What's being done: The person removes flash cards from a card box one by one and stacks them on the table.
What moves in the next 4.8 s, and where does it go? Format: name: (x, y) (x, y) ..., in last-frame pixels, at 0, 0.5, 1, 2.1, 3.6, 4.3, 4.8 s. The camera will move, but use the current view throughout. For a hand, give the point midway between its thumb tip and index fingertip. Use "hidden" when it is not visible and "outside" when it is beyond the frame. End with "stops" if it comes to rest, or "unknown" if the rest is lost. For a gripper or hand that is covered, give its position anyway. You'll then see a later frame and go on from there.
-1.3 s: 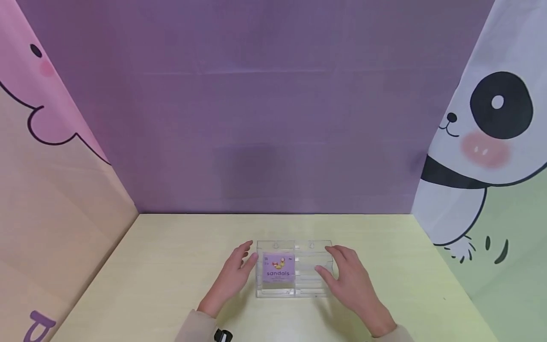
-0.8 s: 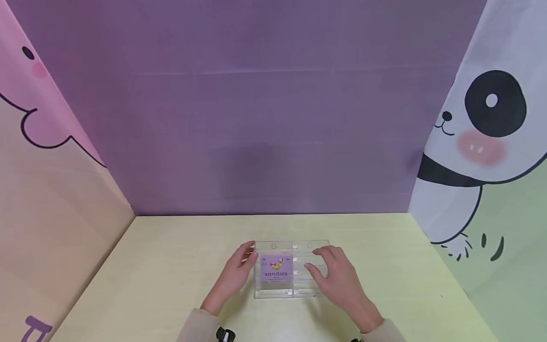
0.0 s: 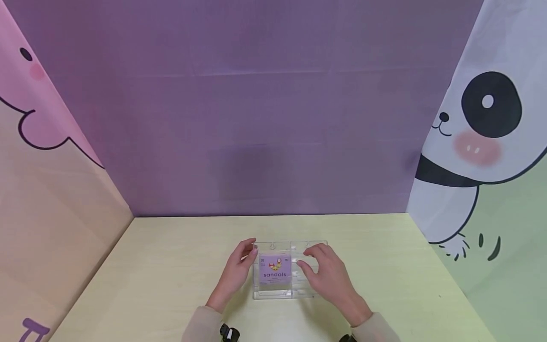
right hand: (294, 256) (291, 255) (287, 254) (280, 255) stops

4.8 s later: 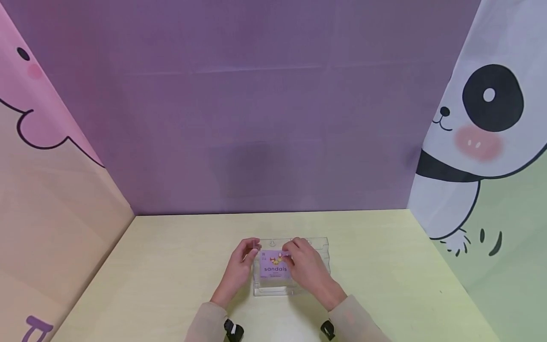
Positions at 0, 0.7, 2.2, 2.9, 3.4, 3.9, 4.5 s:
purple sandals flash card: (276, 265) (276, 263) hidden (282, 258) (286, 259) (289, 261) (290, 268)

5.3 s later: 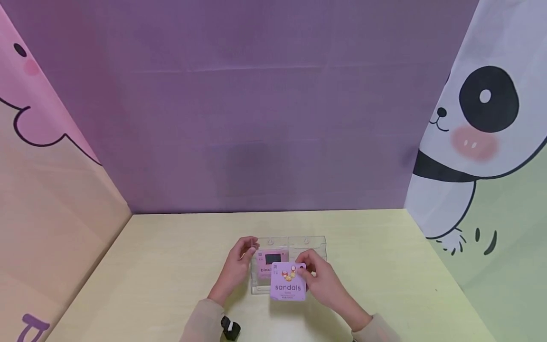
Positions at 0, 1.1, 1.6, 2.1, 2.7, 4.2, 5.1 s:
purple sandals flash card: (288, 281) (291, 290) (291, 299) (291, 306) (292, 313) (293, 323) (292, 322)
right hand: (289, 264) (291, 273) (290, 280) (290, 286) (290, 294) (289, 304) (288, 294)

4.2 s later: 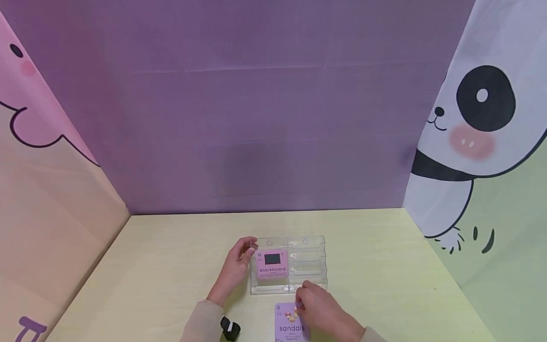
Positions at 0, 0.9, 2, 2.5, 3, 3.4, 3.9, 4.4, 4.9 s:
right hand: (288, 304) (287, 295) (285, 278) (285, 271) (283, 263) (281, 259) (277, 255) (274, 253) (271, 253)

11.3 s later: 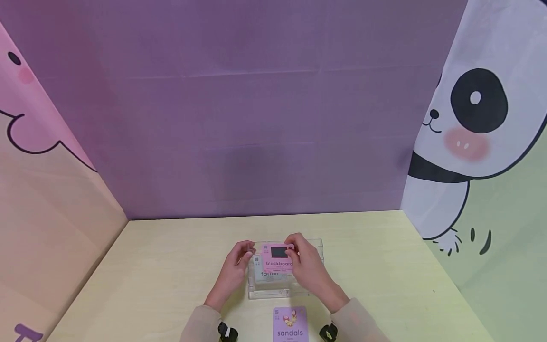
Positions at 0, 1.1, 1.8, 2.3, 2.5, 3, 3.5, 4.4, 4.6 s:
pink blackboard flash card: (279, 258) (284, 258) (286, 261) (286, 264) (286, 267) (285, 274) (286, 278) (289, 286) (288, 288)
right hand: (278, 246) (284, 246) (287, 249) (287, 251) (287, 254) (285, 259) (286, 263) (289, 271) (289, 273)

